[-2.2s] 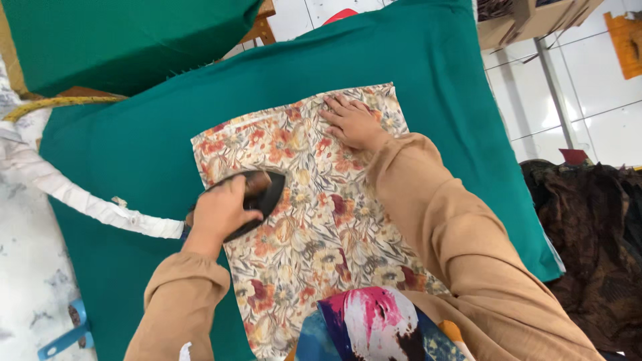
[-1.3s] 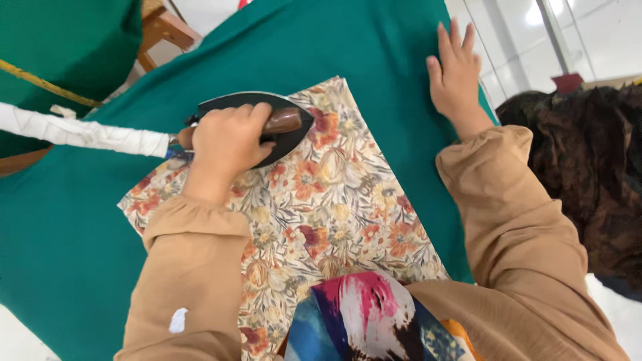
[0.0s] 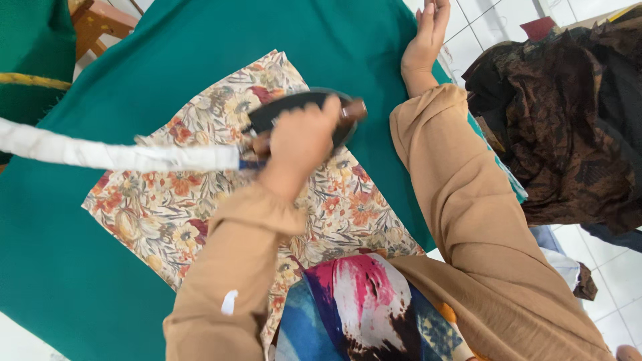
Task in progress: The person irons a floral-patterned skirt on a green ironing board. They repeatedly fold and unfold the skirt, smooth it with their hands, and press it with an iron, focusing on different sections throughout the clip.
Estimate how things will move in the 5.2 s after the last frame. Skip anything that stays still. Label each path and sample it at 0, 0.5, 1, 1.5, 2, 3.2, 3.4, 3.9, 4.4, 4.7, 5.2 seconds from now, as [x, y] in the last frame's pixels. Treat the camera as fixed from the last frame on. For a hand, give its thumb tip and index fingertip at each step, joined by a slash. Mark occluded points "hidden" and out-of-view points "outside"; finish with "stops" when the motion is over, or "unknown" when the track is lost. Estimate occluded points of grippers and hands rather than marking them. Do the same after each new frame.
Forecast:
black steam iron with wooden handle: [303, 125] [219, 65] [83, 261] [64, 311] stops
floral-patterned skirt: [276, 206] [276, 206] [276, 206] [276, 206] [269, 198] [277, 163] [277, 163] [277, 163] [290, 181] [285, 185] [294, 198]
left hand: [322, 124]/[329, 109] [236, 74]/[193, 26] [102, 259]/[46, 272] [143, 265]/[135, 261] [69, 166]/[69, 179] [112, 191]/[67, 174] [199, 305]/[198, 308] [300, 300]/[277, 283] [316, 292]/[302, 290] [309, 283]/[303, 270] [332, 316]/[325, 307]

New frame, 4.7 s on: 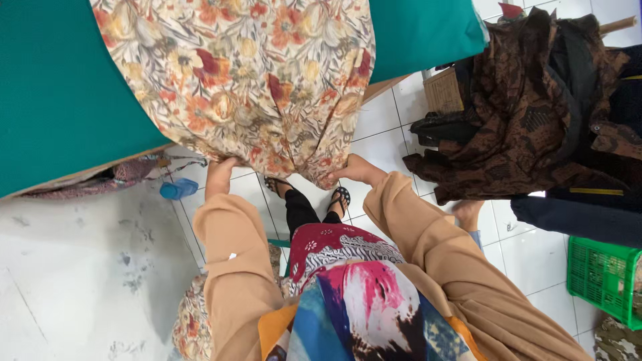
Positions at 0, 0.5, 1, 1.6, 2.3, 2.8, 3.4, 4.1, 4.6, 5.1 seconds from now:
floral-patterned skirt: [251, 75] [254, 93] [254, 85] [238, 23] outside outside [231, 15] [228, 31] outside outside
left hand: [239, 152]/[238, 141] [250, 203]/[245, 194] [249, 216]/[230, 219] [198, 193]/[202, 185] [121, 166]/[97, 169] [92, 123]/[91, 95] outside outside [157, 74]/[150, 77] [138, 84]/[140, 82]
right hand: [326, 175]/[320, 163] [345, 174]/[342, 167] [354, 187]/[365, 172] [360, 132]/[348, 119] [361, 39]/[381, 14] [341, 21]/outside outside outside [350, 20]/[360, 16] [342, 17]/[342, 13]

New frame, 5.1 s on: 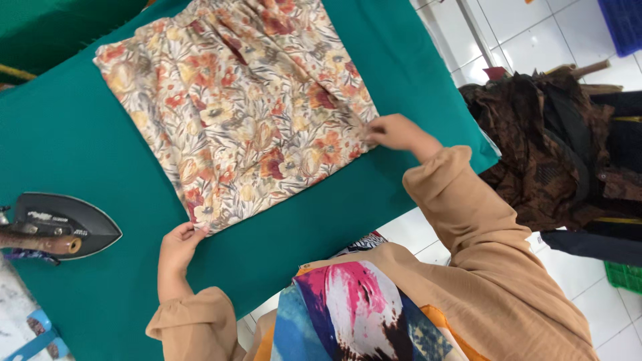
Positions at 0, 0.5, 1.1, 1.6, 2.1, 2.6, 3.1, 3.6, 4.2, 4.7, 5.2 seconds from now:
floral-patterned skirt: [246, 110] [236, 114] [237, 115] [238, 113] [255, 112] [265, 104] [263, 97] [264, 99] [262, 93] [260, 89] [274, 124]
left hand: [207, 228]/[205, 223] [211, 228]/[203, 224] [206, 234]/[198, 228] [206, 237]/[198, 234] [211, 230]/[201, 223] [226, 217]/[218, 205] [235, 204]/[233, 197] [221, 214]/[212, 217] [220, 210]/[205, 216] [219, 214]/[214, 207] [224, 258]/[214, 257]
right hand: [368, 140]/[366, 135] [350, 150]/[357, 132] [356, 155]/[351, 149] [366, 149]/[369, 139] [378, 134]/[383, 128] [381, 125]/[384, 123] [381, 123]/[385, 122] [382, 121]/[388, 119] [382, 116]/[391, 114] [383, 114]/[380, 111] [412, 157]/[414, 149]

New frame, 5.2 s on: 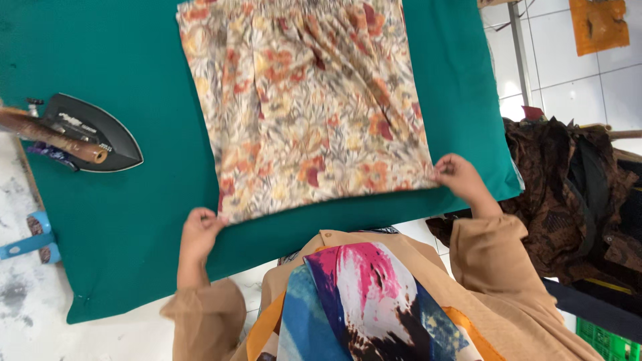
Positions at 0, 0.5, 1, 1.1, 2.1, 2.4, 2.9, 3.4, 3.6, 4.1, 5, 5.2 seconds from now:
black steam iron with wooden handle: [86, 136] [86, 136] [86, 136] [86, 136] [86, 136] [88, 135] [262, 220] [270, 142] [311, 195] [326, 125] [158, 199] [149, 196]
floral-patterned skirt: [309, 105] [304, 137] [305, 139] [306, 137] [313, 139] [313, 139] [313, 139] [313, 139] [313, 139] [313, 139] [302, 131] [306, 136]
left hand: [225, 221]/[215, 217] [209, 146]/[204, 141] [235, 87]/[218, 80] [229, 75]/[213, 68] [216, 201]/[201, 180] [94, 156]/[75, 131] [274, 236]/[262, 189] [282, 148]/[261, 111] [316, 218]/[302, 187] [342, 136]/[328, 109] [183, 227]/[161, 193] [255, 227]/[252, 199]
right hand: [433, 176]/[437, 168] [403, 106]/[400, 104] [353, 62]/[357, 55] [354, 55]/[362, 42] [311, 213]/[301, 181] [302, 259]/[285, 239] [360, 223]/[359, 207] [378, 219]/[381, 200] [396, 219]/[397, 209] [393, 231]/[391, 219] [295, 67]/[298, 58] [280, 60]/[287, 48]

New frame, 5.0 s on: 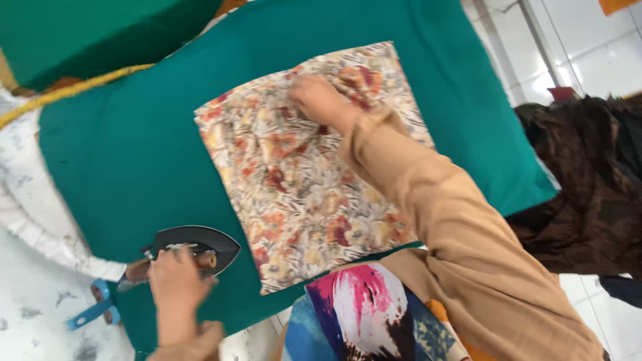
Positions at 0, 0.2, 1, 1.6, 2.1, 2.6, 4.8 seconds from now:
black steam iron with wooden handle: [191, 254] [183, 252] [203, 220] [167, 221] stops
floral-patterned skirt: [311, 165] [318, 167] [324, 173] [323, 168] [327, 166] [306, 151] [296, 135]
left hand: [217, 275]/[193, 247] [283, 265]/[276, 238] [185, 237]/[193, 228] [286, 254]/[274, 232] [286, 289]/[285, 290] [402, 220]/[418, 216] [119, 140]/[109, 133]
right hand: [293, 107]/[294, 99] [281, 101]/[285, 89] [257, 104]/[263, 92] [275, 82]/[276, 55] [445, 221]/[458, 217] [430, 209]/[424, 206] unknown

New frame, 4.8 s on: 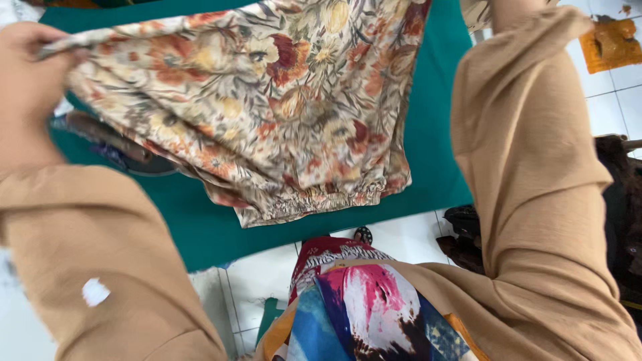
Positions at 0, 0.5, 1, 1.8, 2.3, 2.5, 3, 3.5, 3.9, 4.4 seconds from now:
black steam iron with wooden handle: [130, 148] [130, 148] [130, 148] [272, 178] [223, 103] [226, 106] [306, 129] [322, 137] [332, 93] [290, 170]
left hand: [84, 60]/[74, 50] [210, 73]/[209, 67] [174, 222]/[185, 209] [275, 216]/[271, 163] [234, 118]/[207, 76] [231, 127]/[212, 78] [304, 150]/[297, 118] [308, 168]/[304, 125] [326, 107]/[331, 71] [286, 196]/[277, 160]

